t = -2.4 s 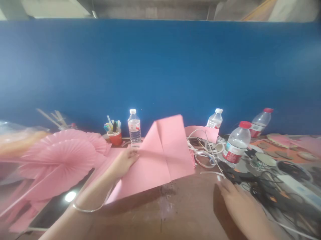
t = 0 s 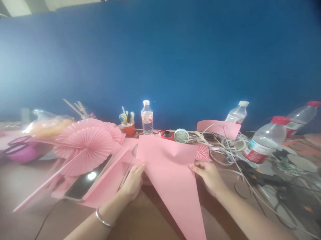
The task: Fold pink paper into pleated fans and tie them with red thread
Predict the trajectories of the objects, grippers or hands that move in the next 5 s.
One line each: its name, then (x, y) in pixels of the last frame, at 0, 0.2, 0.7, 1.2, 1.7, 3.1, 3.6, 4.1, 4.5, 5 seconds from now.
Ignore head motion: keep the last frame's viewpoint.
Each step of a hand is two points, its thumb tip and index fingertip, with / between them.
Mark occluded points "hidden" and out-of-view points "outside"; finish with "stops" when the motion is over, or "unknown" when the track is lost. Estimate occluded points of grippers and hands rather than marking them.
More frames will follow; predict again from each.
pink paper sheet: (172, 177) (173, 177) (173, 183) (176, 186) (174, 185) (180, 187) (179, 183) (176, 179) (176, 179) (179, 175)
left hand: (147, 163)/(150, 167) (146, 162)/(148, 165) (144, 162)/(145, 163) (147, 163)/(146, 159) (149, 165)/(144, 159) outside/(195, 223) (157, 208)/(162, 180) (145, 161)/(140, 152) (146, 169)/(144, 162) (146, 163)/(146, 156)
right hand: (190, 167)/(189, 169) (191, 167)/(191, 169) (190, 168)/(191, 171) (190, 167)/(190, 169) (190, 167)/(191, 161) (191, 168)/(193, 162) (191, 168)/(190, 163) (194, 163)/(191, 159) (191, 166)/(189, 161) (194, 161)/(193, 151)

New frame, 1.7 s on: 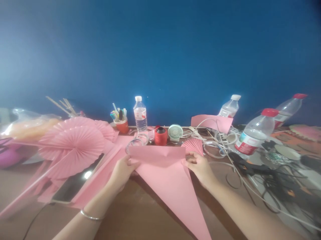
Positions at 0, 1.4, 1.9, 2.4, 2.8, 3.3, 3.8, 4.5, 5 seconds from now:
pink paper sheet: (168, 180) (174, 182) (173, 178) (170, 174) (170, 174) (172, 170) (171, 181) (173, 170) (175, 165)
left hand: (142, 162)/(138, 157) outside/(188, 216) (151, 204)/(156, 177) (138, 159)/(133, 149) (139, 166)/(138, 159) (139, 160)/(139, 154) unknown
right hand: (184, 161)/(185, 156) (185, 163)/(187, 156) (185, 163)/(183, 158) (187, 158)/(185, 154) (184, 161)/(183, 156) (188, 156)/(187, 146) (207, 168)/(201, 167) (193, 179)/(191, 185) (180, 190)/(168, 180)

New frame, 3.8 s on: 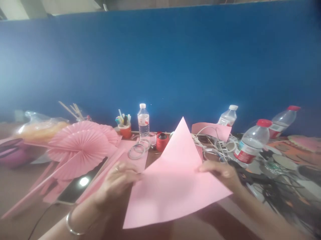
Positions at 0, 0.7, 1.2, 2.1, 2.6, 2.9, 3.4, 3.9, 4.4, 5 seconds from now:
pink paper sheet: (173, 183) (174, 174) (176, 169) (174, 168) (175, 168) (175, 169) (175, 168) (171, 175) stops
right hand: (206, 172)/(201, 172) (194, 184)/(192, 190) (181, 195)/(170, 183) (180, 199)/(168, 187) (180, 199)/(168, 187) (179, 198)/(169, 186) (179, 199)/(169, 186) (183, 180)/(180, 170) (187, 180)/(188, 165) (189, 181)/(187, 167)

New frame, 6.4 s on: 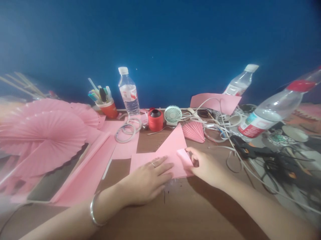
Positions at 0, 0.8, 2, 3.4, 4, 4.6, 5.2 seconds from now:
pink paper sheet: (168, 153) (170, 152) (171, 154) (168, 158) (170, 158) (166, 150) (166, 160)
left hand: (162, 185)/(174, 177) (167, 189)/(178, 169) unknown
right hand: (189, 166)/(184, 155) (189, 163)/(196, 167) (195, 167)/(202, 159) (168, 188)/(165, 172) (202, 127)/(197, 120) (194, 119)/(192, 121) (178, 133)/(175, 126)

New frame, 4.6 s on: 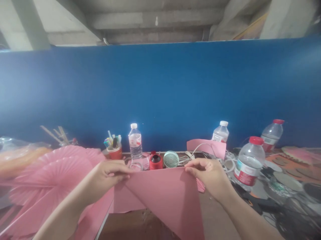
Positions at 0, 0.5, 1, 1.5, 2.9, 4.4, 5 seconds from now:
pink paper sheet: (166, 197) (166, 210) (168, 212) (176, 202) (172, 239) (155, 234) outside
left hand: (128, 174)/(133, 173) (149, 183)/(153, 188) (146, 183)/(148, 186) (148, 184)/(157, 177) (156, 184)/(157, 184) (143, 174)/(144, 173) (153, 181)/(154, 181)
right hand: (186, 167)/(185, 168) (176, 180)/(174, 173) (176, 177)/(177, 180) (180, 173)/(188, 174) (178, 189)/(177, 194) (182, 180)/(178, 179) (172, 191)/(170, 187)

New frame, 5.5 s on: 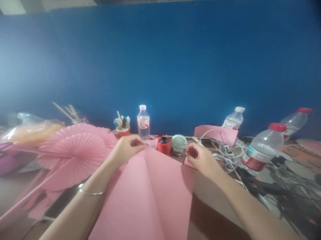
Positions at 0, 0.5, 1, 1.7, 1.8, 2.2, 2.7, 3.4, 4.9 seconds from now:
pink paper sheet: (150, 197) (172, 210) (158, 203) (149, 189) (150, 191) (179, 208) (182, 214) (176, 202) (159, 199)
left hand: (146, 147)/(145, 146) (168, 166)/(170, 166) (154, 152)/(154, 151) (140, 143)/(139, 143) (141, 144)/(140, 143) (163, 160)/(164, 160) (161, 169)/(164, 171) (150, 155)/(151, 158) (168, 175)/(171, 162)
right hand: (190, 159)/(187, 154) (176, 171)/(175, 167) (182, 169)/(179, 166) (190, 160)/(189, 157) (191, 155)/(190, 153) (177, 167)/(174, 170) (175, 171)/(174, 178) (183, 159)/(182, 166) (189, 164)/(193, 172)

